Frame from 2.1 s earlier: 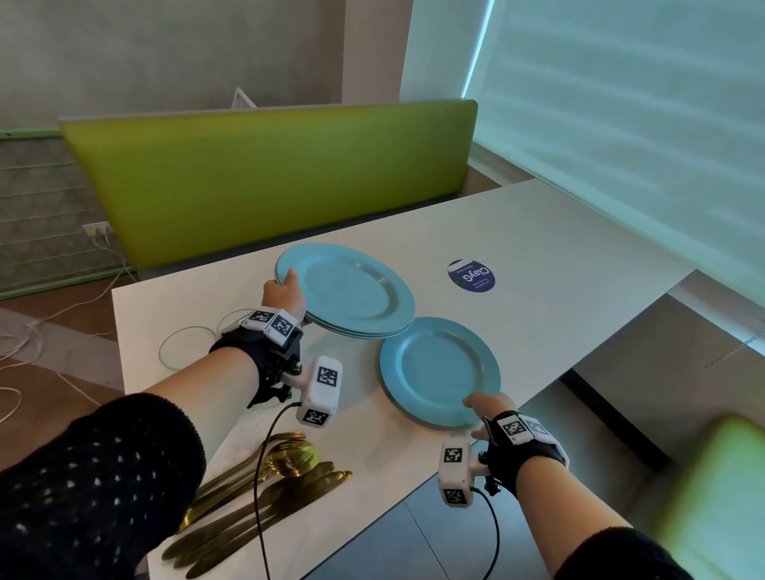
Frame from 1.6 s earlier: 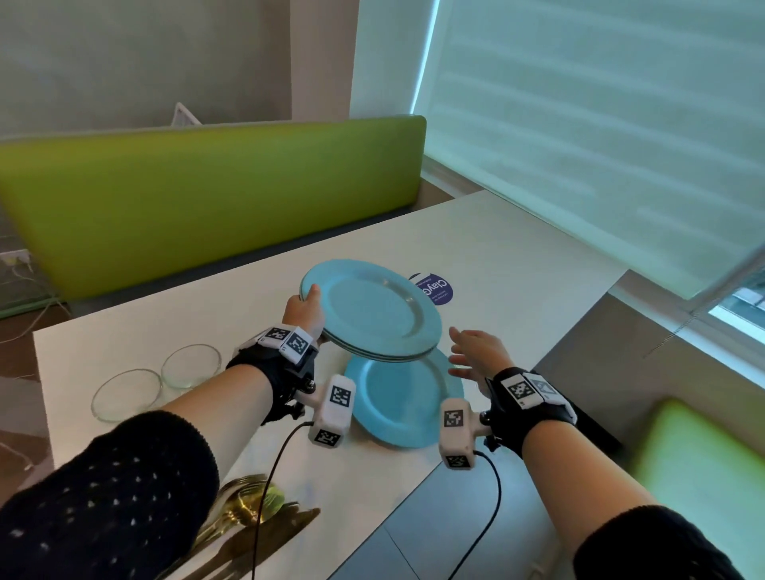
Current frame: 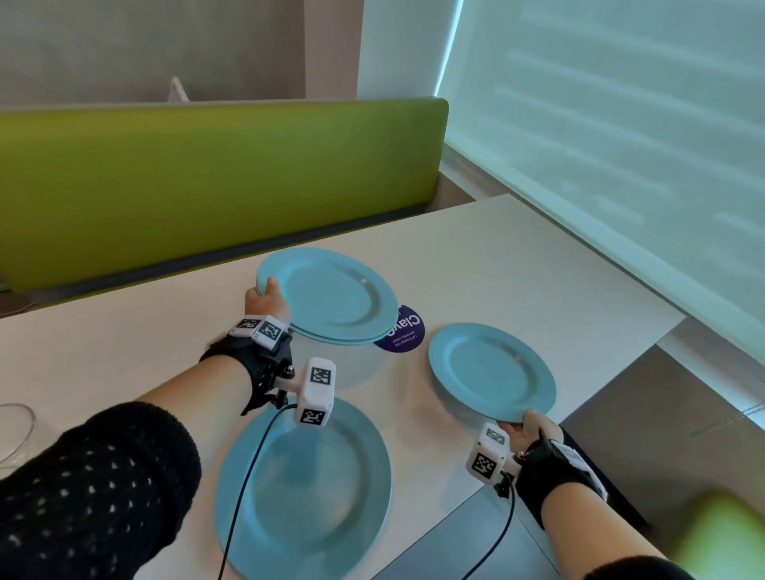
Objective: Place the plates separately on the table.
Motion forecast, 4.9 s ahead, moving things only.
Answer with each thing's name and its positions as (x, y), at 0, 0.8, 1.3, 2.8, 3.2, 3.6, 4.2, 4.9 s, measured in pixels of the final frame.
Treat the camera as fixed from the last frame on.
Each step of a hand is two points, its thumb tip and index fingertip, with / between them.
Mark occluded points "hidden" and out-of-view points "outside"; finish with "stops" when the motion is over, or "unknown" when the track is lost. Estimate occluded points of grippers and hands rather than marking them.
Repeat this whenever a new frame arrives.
light blue plate: hidden hidden hidden (287, 301) (255, 317) (237, 310) (238, 309) (247, 310)
light blue plate: (327, 297) (349, 301) (330, 311) (89, 275) (59, 280) (62, 269) (71, 269) (246, 269)
left hand: (268, 277)/(263, 292) (288, 280)/(286, 295) (265, 288)/(265, 303) outside outside outside outside (171, 264)/(195, 270)
right hand: (525, 415)/(520, 413) (504, 436)/(496, 434) (483, 425)/(491, 433) (330, 318)/(333, 316) (291, 331)/(295, 329) (258, 328)/(272, 331) (256, 324)/(272, 328) (304, 284)/(302, 286)

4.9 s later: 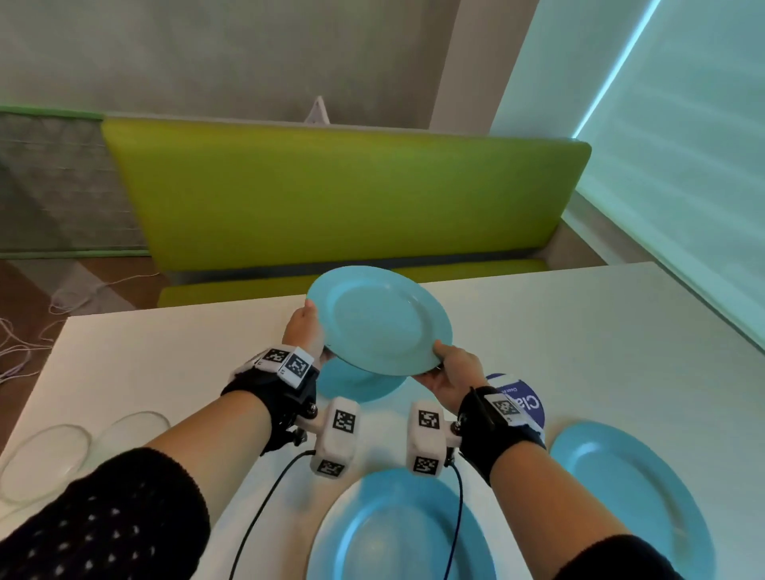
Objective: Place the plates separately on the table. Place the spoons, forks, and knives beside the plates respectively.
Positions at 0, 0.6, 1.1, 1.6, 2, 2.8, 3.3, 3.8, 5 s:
light blue plate: (379, 319) (456, 326) (508, 330) stops
left hand: (310, 300)/(326, 307) (348, 305)/(355, 316) (340, 292)/(351, 301) (341, 291)/(348, 299) (342, 292)/(347, 300) (341, 301)/(347, 309) (334, 313)/(338, 321) (331, 384)/(335, 394) outside

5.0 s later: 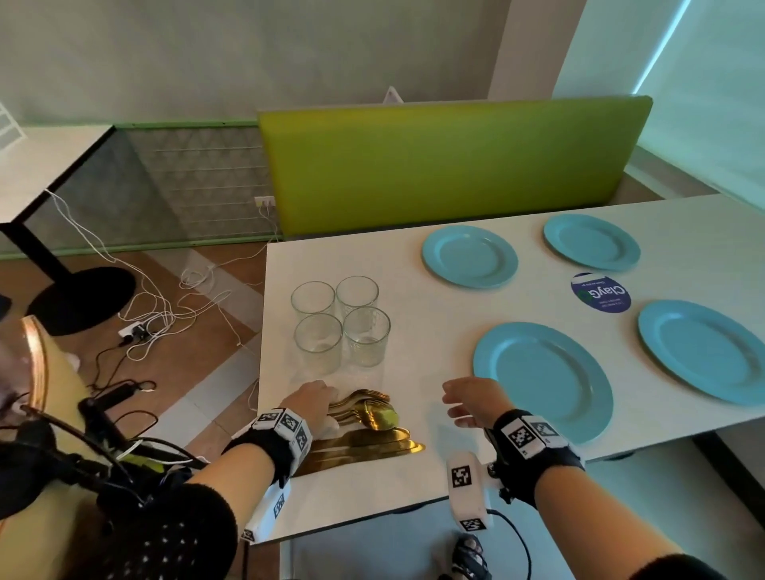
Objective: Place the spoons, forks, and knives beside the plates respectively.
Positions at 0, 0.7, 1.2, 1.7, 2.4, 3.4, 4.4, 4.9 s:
bunch of gold cutlery: (347, 413) (352, 393) (434, 344) (487, 335) (522, 297) (519, 306) (518, 300) (526, 300)
gold spoon: hidden hidden hidden hidden (603, 317) (598, 359) (598, 363) (607, 374)
left hand: (337, 418)/(337, 387) (339, 390)/(342, 388) (439, 351)/(445, 356) (496, 346)/(501, 341) (530, 304)/(534, 299) (526, 312)/(530, 306) (525, 306)/(527, 301) (535, 306)/(536, 302)
right hand: (448, 389)/(444, 390) (447, 383)/(441, 385) (449, 347)/(444, 354) (498, 335)/(494, 337) (598, 325)/(600, 328) (606, 360)/(601, 369) (602, 368)/(598, 371) (618, 349)/(623, 352)

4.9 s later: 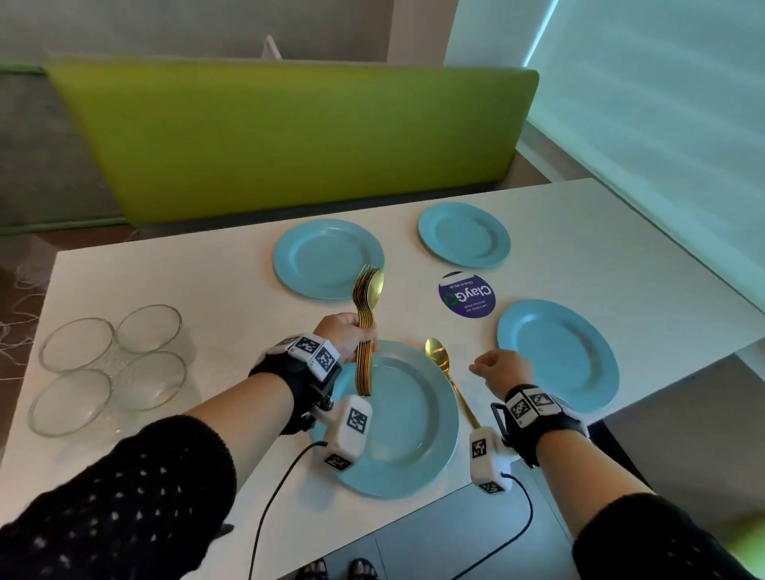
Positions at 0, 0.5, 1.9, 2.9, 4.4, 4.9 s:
bunch of gold cutlery: (365, 325) (455, 336) (494, 276) (509, 276) (455, 274) (410, 233)
left hand: (377, 331)/(375, 327) (462, 341)/(462, 340) (501, 290)/(506, 281) (514, 289)/(518, 282) (462, 288)/(467, 290) (415, 237)/(417, 235)
right hand: (470, 366)/(476, 367) (467, 333)/(462, 340) (604, 326)/(600, 334) (611, 327)/(602, 336) (467, 282)/(457, 285) (493, 240)/(488, 242)

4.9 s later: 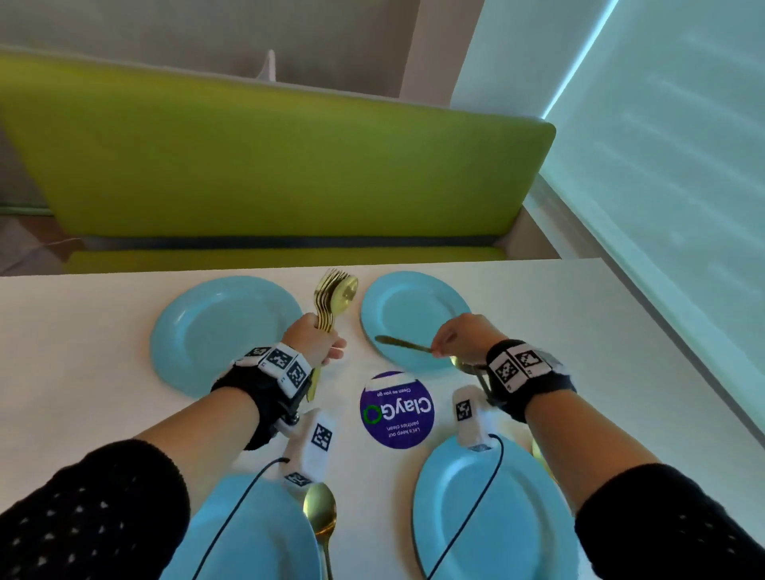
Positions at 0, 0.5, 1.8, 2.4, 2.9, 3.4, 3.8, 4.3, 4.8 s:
bunch of gold cutlery: (324, 325) (323, 315) (331, 314) (339, 316) (326, 346) (260, 400) (153, 377) (144, 335) (175, 322)
gold spoon: (428, 350) (493, 311) (473, 312) (475, 315) stops
gold spoon: hidden hidden hidden hidden hidden (266, 429) (264, 406) (312, 332) (314, 328)
left hand: (332, 331)/(332, 330) (329, 319)/(332, 318) (338, 317)/(340, 316) (337, 328)/(347, 320) (332, 364)/(339, 362) (258, 430)/(270, 433) (156, 385)/(161, 396) (149, 334)/(155, 333) (180, 322)/(188, 321)
right hand: (435, 349)/(432, 347) (493, 319)/(501, 325) (474, 321)/(482, 329) (449, 291)/(447, 295) (345, 349)/(337, 341) (276, 415)/(273, 418) (279, 399)/(274, 405) (310, 333)/(326, 341) (315, 323)/(327, 332)

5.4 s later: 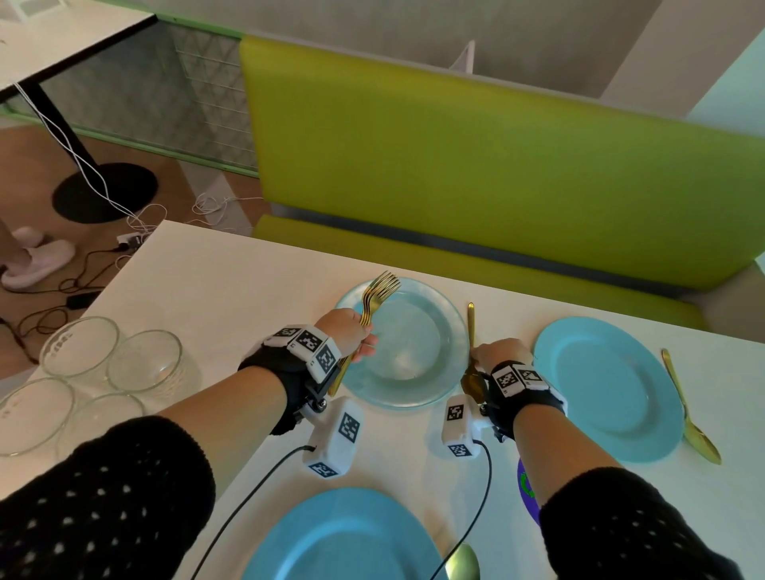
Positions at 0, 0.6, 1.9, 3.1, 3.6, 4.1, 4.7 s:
bunch of gold cutlery: (362, 323) (364, 336) (353, 410) (384, 311) (386, 317) (381, 321) (367, 343)
gold fork: hidden hidden (360, 455) (512, 354) (518, 352) (522, 357) (519, 362)
left hand: (363, 324)/(370, 327) (366, 335)/(370, 341) (342, 431)/(343, 451) (391, 311)/(396, 318) (393, 319)/(398, 324) (387, 323)/(391, 330) (365, 350)/(367, 358)
right hand: (480, 361)/(481, 365) (482, 358)/(491, 371) (386, 449)/(372, 442) (523, 369)/(519, 377) (518, 359)/(548, 366) (522, 362)/(553, 372) (507, 381)/(524, 381)

